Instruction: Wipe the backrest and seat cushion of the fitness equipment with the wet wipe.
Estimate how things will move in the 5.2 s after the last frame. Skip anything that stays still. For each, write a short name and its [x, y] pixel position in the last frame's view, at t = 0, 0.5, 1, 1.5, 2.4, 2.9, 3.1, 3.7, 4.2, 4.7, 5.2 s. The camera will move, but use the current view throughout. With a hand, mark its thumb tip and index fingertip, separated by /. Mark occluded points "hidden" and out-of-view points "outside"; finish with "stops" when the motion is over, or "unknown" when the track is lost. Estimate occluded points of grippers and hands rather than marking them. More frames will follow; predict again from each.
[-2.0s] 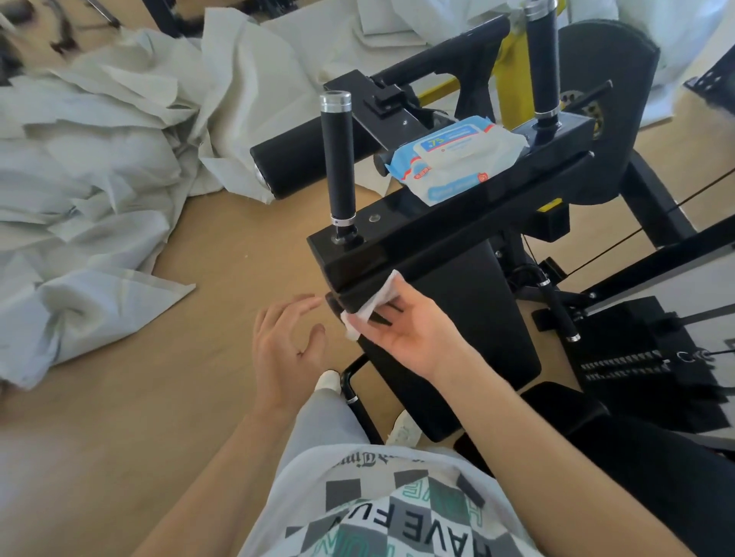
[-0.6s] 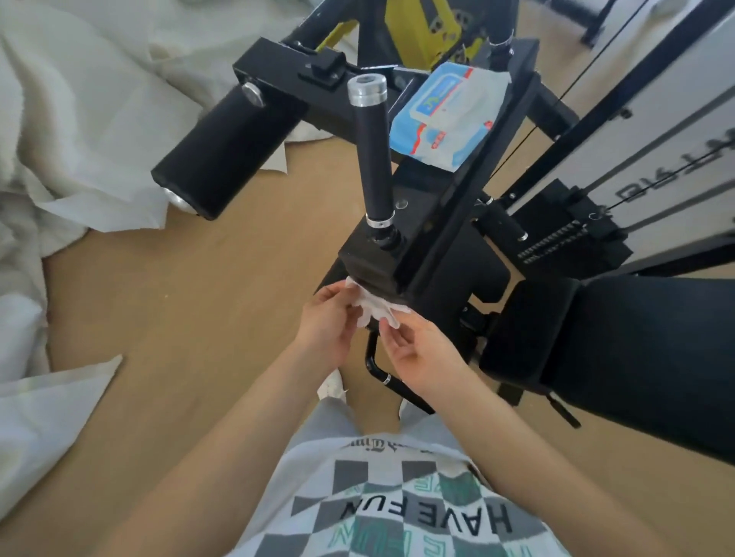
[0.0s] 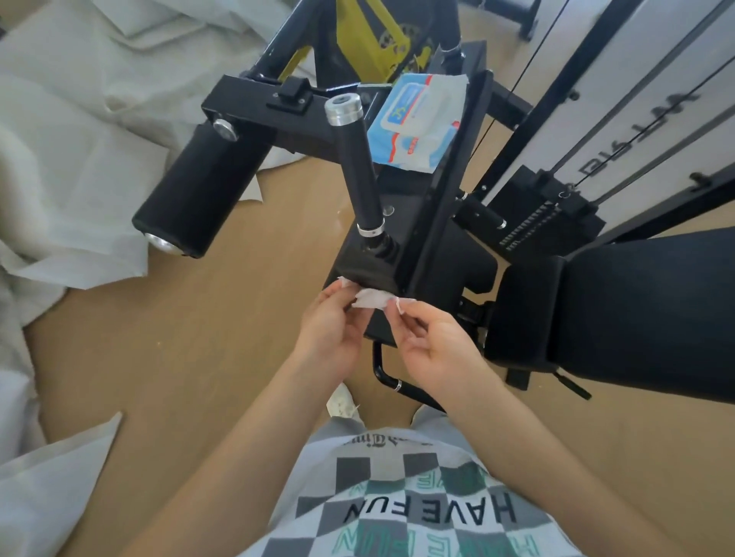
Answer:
white wet wipe: [372, 299] [370, 310] [425, 294] [454, 238] [485, 106] [496, 86] [495, 74] [483, 69] [493, 133] [479, 161] [473, 206]
left hand: [360, 288]/[362, 281] [366, 306]/[365, 294] [409, 306]/[401, 302] [463, 263]/[445, 231] [483, 181]/[478, 140] [469, 151]/[474, 125] [470, 151]/[474, 125] [470, 150]/[474, 127] [467, 155]/[476, 128] [459, 194]/[465, 161] [452, 227]/[454, 196]
right hand: [398, 306]/[397, 301] [393, 316]/[389, 306] [450, 290]/[451, 274] [456, 230]/[464, 215] [496, 98]/[498, 87] [507, 62]/[480, 87] [512, 29]/[467, 78] [491, 33]/[458, 67] [502, 118]/[485, 120] [480, 144]/[474, 146] [473, 190]/[461, 196]

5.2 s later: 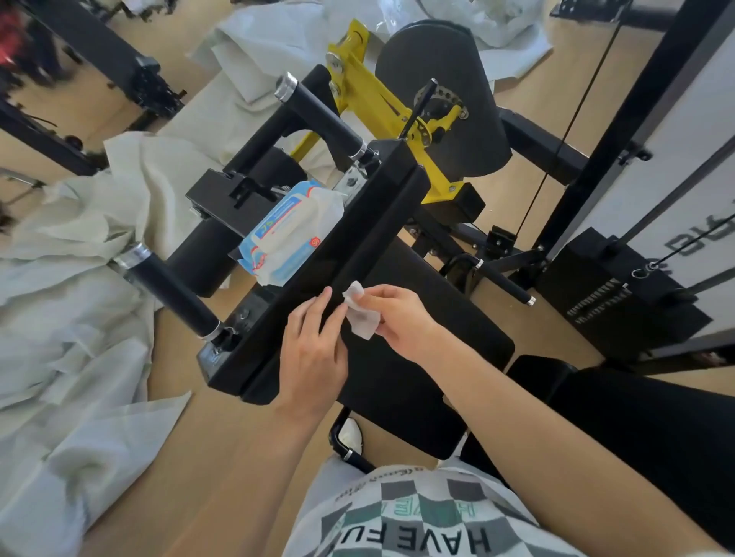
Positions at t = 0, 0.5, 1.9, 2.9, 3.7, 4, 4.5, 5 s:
white wet wipe: [361, 312] [328, 343] outside outside outside outside outside outside
left hand: [328, 333]/[335, 301] [285, 378]/[290, 351] outside outside outside outside outside outside
right hand: [356, 298]/[356, 298] [323, 322]/[325, 326] outside outside outside outside outside outside

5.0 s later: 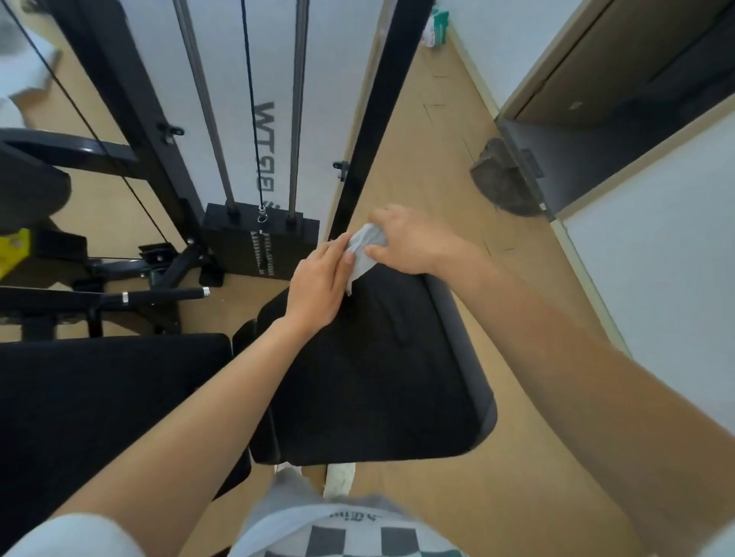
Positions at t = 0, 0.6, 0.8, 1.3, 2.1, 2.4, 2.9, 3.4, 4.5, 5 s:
white wet wipe: [363, 250] [330, 274] [313, 283] [265, 318] [247, 329] [243, 332] [237, 338] [235, 345] [245, 415] [246, 446]
left hand: [350, 249]/[350, 232] [320, 281]/[320, 254] [301, 286]/[304, 267] [252, 318]/[256, 314] [244, 334]/[240, 321] [242, 340]/[236, 330] [239, 345]/[231, 341] [236, 352]/[230, 345] [241, 422]/[242, 416] [251, 456]/[253, 458]
right hand: [365, 244]/[368, 222] [330, 272]/[337, 252] [306, 278]/[327, 266] [265, 319]/[282, 308] [247, 335]/[248, 324] [243, 341]/[238, 325] [245, 342]/[238, 333] [243, 354]/[231, 346] [249, 420]/[237, 421] [251, 445]/[243, 452]

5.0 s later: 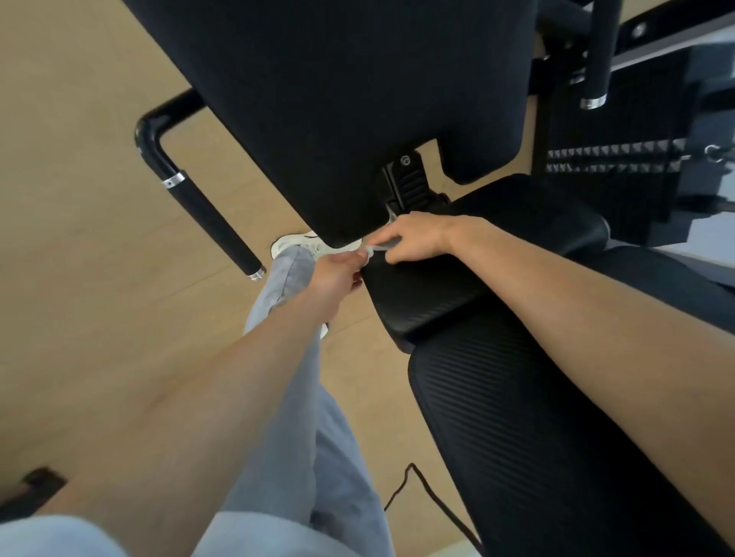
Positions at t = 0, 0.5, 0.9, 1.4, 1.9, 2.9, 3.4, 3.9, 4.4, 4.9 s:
white wet wipe: [379, 245] [372, 272] [382, 317] [375, 270] [349, 271] [363, 292] [387, 324] [406, 360] [458, 459] outside
left hand: [365, 254]/[366, 261] [374, 291]/[379, 302] [390, 337]/[387, 335] [356, 263]/[366, 256] [347, 257]/[351, 258] [386, 272]/[355, 264] [391, 313]/[378, 308] [410, 365]/[405, 356] [446, 479]/[433, 457] outside
right hand: [387, 257]/[367, 240] [374, 318]/[360, 295] [400, 321]/[381, 318] [380, 298]/[379, 291] [357, 299]/[350, 280] [380, 330]/[383, 310] unknown

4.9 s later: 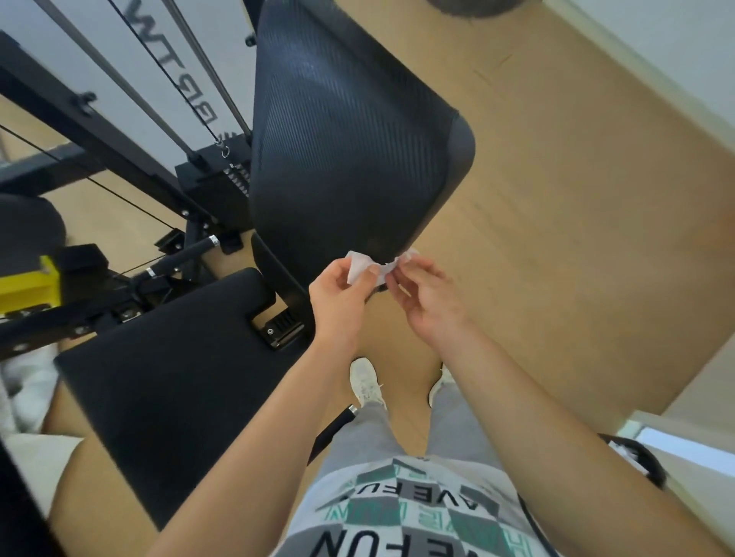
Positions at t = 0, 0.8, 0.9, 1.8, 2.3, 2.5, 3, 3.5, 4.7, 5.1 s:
white wet wipe: [372, 266] [441, 146] [443, 134] [336, 152] [351, 181] [334, 155] [282, 111] [319, 193] [368, 196] [288, 108]
left hand: [373, 268]/[373, 266] [442, 150]/[435, 147] [428, 131]/[428, 120] [315, 165]/[315, 184] [352, 237]/[349, 202] [345, 216]/[338, 170] [299, 169]/[289, 123] [329, 200]/[322, 193] [397, 227]/[379, 185] [313, 114]/[299, 86]
right hand: [398, 260]/[400, 258] [469, 152]/[467, 139] [464, 167]/[461, 138] [371, 175]/[355, 124] [390, 237]/[380, 181] [378, 213]/[366, 157] [325, 146]/[309, 96] [374, 258]/[365, 221] [415, 198]/[430, 179] [416, 197]/[433, 180]

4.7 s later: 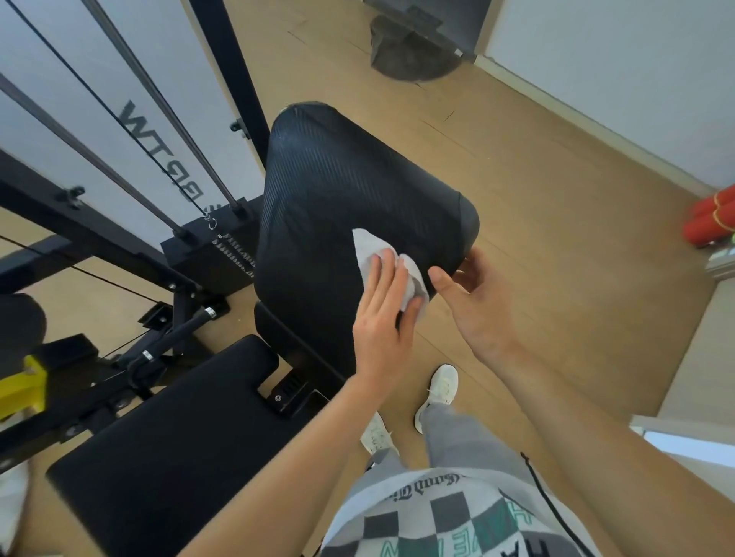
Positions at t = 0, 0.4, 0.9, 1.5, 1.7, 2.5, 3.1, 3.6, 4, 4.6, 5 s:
white wet wipe: [388, 269] [303, 199] [380, 290] [377, 215] [373, 255] [373, 267] [344, 248] [257, 227] [360, 240] [286, 176] [338, 274]
left hand: [418, 294]/[397, 259] [327, 203]/[309, 179] [404, 321]/[394, 287] [415, 235]/[387, 189] [390, 276]/[377, 248] [405, 319]/[388, 274] [381, 299]/[356, 251] [299, 251]/[269, 219] [395, 305]/[379, 243] [338, 230]/[303, 176] [379, 324]/[354, 276]
right hand: [432, 267]/[444, 250] [432, 266]/[442, 248] [430, 270]/[439, 255] [433, 268]/[443, 249] [433, 268]/[442, 250] [431, 269]/[442, 255] [432, 271]/[443, 255] [430, 267]/[442, 250] [432, 268]/[444, 252] [430, 267]/[443, 248] [418, 284]/[434, 266]

